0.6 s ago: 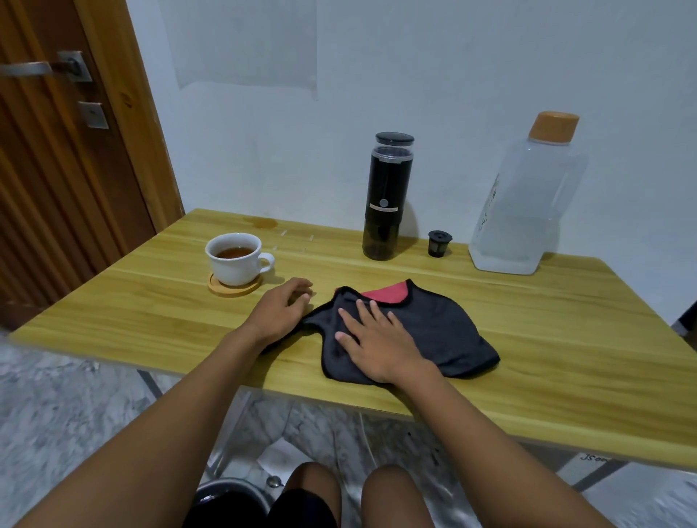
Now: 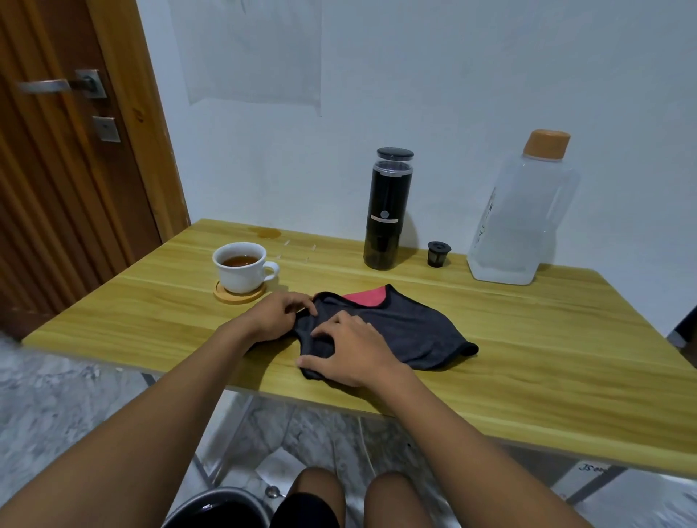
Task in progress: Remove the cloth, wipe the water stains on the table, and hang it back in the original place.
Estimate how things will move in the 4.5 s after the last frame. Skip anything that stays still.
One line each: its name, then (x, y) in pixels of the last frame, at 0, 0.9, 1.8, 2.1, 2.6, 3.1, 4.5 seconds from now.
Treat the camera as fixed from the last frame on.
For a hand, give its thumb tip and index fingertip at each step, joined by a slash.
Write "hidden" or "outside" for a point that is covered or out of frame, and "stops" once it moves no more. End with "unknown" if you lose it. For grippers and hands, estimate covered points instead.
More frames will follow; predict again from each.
red and dark gray cloth: (387, 330) (384, 315) (346, 205) (333, 137) (272, 110) (271, 127) (268, 117)
left hand: (287, 315)/(316, 317) (359, 300)/(359, 270) (310, 17)/(322, 36) outside outside/(244, 1) (234, 4)/(242, 15) outside/(246, 10)
right hand: (299, 356)/(313, 331) (358, 252)/(362, 262) (343, 45)/(345, 74) outside/(314, 12) (257, 1)/(264, 30) (254, 24)/(263, 50) (254, 19)/(260, 44)

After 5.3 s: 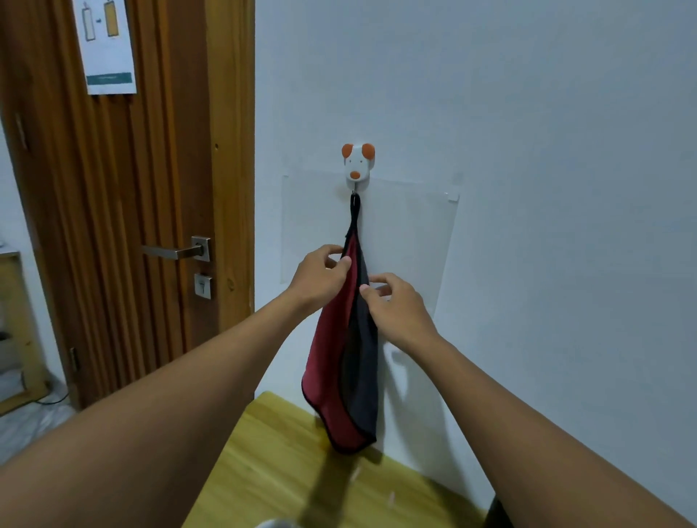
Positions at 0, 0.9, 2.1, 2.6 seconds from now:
red and dark gray cloth: (346, 348) (332, 356) stops
white cup of coffee: (277, 524) (277, 524) outside outside
left hand: (348, 254)/(343, 246) outside/(264, 489) outside outside
right hand: (363, 281)/(365, 278) outside outside outside

